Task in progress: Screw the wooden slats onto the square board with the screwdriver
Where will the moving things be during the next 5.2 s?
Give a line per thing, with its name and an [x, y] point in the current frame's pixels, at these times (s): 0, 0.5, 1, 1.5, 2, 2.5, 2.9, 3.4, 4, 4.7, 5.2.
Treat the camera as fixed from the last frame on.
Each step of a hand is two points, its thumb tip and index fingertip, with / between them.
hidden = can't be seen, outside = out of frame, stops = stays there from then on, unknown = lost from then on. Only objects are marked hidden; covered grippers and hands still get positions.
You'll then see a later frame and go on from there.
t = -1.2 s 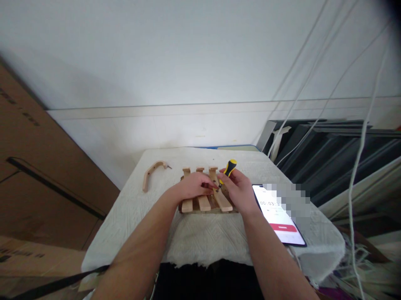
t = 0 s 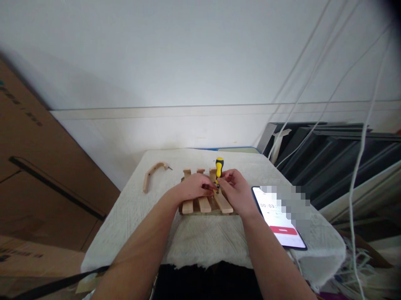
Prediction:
yellow and black screwdriver: [219, 171] [225, 173] [228, 175] [224, 173] [221, 172] [218, 173] [215, 172] [219, 173] [237, 167] [248, 165] [131, 175]
left hand: [212, 194]/[216, 194] [212, 194]/[215, 194] [212, 194]/[217, 193] [212, 193]/[216, 194] [213, 193]/[216, 194] [212, 193]/[216, 194] [211, 193]/[214, 194] [212, 193]/[214, 194] [215, 190]/[217, 191] [173, 152]/[180, 166] [117, 173]/[130, 182]
right hand: [218, 178]/[223, 178] [215, 179]/[223, 178] [219, 177]/[218, 175] [217, 178]/[216, 178] [218, 179]/[216, 179] [222, 179]/[216, 177] [216, 180]/[215, 178] [216, 179]/[218, 175] [234, 169]/[236, 171] [247, 168]/[244, 164] [127, 185]/[126, 182]

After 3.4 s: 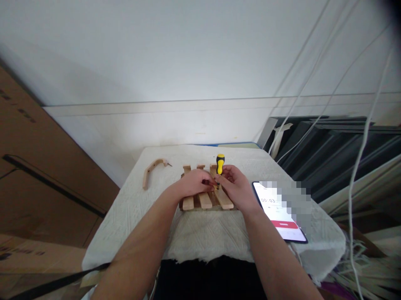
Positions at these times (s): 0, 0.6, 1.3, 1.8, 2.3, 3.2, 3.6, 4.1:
yellow and black screwdriver: [220, 168] [238, 162] [250, 160] [129, 172] [150, 174] [207, 150] [248, 156] [242, 166]
curved wooden slat: [150, 167] [150, 167] [150, 167] [150, 167] [148, 176] [158, 173] [234, 181] [232, 185]
left hand: [213, 189]/[215, 190] [215, 186]/[218, 187] [172, 147]/[179, 161] [115, 170]/[129, 179] [146, 180]/[148, 178] [163, 171]/[164, 176] [234, 174]/[228, 181] [219, 169]/[215, 180]
right hand: [216, 175]/[219, 171] [235, 165]/[236, 166] [249, 163]/[246, 159] [126, 182]/[124, 179] [151, 181]/[149, 183] [190, 162]/[193, 171] [230, 162]/[234, 167] [231, 175]/[233, 177]

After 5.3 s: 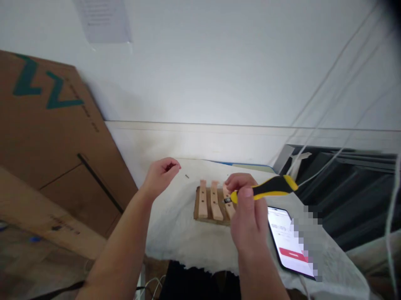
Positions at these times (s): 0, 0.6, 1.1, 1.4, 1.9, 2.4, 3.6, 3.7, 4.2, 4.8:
yellow and black screwdriver: [260, 190] [179, 191] [183, 193] [179, 195] [286, 225] [258, 198] [257, 199] [254, 200] stops
curved wooden slat: [240, 200] [240, 200] [240, 200] [240, 200] [240, 200] [242, 206] [246, 209] stops
small dark screw: [187, 176] [187, 176] [187, 178] [183, 174] [205, 170] [217, 172] hidden hidden hidden hidden
left hand: [179, 168]/[181, 171] [167, 186]/[171, 184] [187, 178]/[187, 177] [181, 175]/[182, 175] [204, 169]/[206, 169] [215, 171]/[216, 171] [201, 182]/[199, 182] [199, 182]/[198, 181] [196, 194]/[198, 195] [191, 194]/[193, 195]
right hand: [245, 186]/[229, 191] [171, 186]/[176, 188] [174, 187]/[176, 188] [170, 187]/[170, 189] [267, 209]/[267, 202] [251, 190]/[251, 192] [244, 195]/[250, 193] [243, 196]/[248, 193] stops

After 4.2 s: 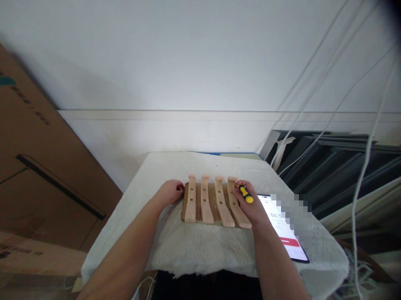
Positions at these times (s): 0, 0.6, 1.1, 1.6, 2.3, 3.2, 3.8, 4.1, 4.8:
yellow and black screwdriver: [246, 194] [246, 194] [235, 196] [241, 193] [244, 194] [235, 195] [236, 195] [235, 195] [259, 192]
curved wooden slat: [235, 205] [235, 205] [225, 207] [226, 210] [226, 210] stops
left hand: [182, 192]/[185, 193] [177, 192]/[179, 193] [169, 179]/[170, 179] [229, 187]/[231, 188] [226, 188]/[231, 187] [221, 192]/[222, 197] [222, 191]/[224, 193] [221, 192]/[220, 196] [220, 196]/[224, 197]
right hand: [234, 188]/[237, 186] [234, 188]/[237, 185] [226, 190]/[227, 188] [232, 184]/[231, 183] [236, 184]/[236, 182] [227, 190]/[229, 185] [228, 189]/[230, 184] [226, 190]/[229, 185] [252, 180]/[246, 175]

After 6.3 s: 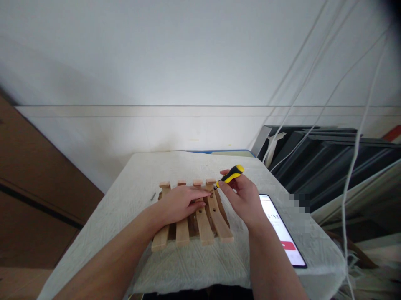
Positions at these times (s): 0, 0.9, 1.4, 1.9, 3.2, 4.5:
yellow and black screwdriver: [229, 177] [224, 174] [221, 174] stops
left hand: [205, 204]/[214, 197] [205, 204]/[213, 199] [205, 205]/[214, 198] [204, 204]/[212, 206] stops

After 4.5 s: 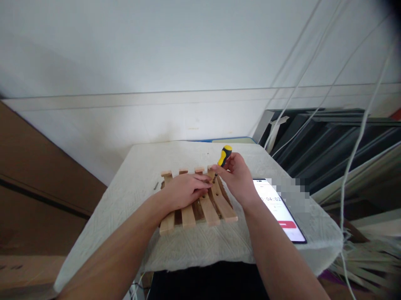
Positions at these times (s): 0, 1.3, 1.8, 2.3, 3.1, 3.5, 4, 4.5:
yellow and black screwdriver: [222, 159] [211, 160] [219, 161] [225, 161] [226, 162] [223, 159] stops
right hand: [214, 167]/[221, 161] [215, 170]/[213, 156] [210, 169]/[219, 166] [216, 165]/[216, 161] [214, 166]/[223, 165] [217, 166]/[221, 163] [216, 166]/[221, 163] [221, 165]/[215, 163]

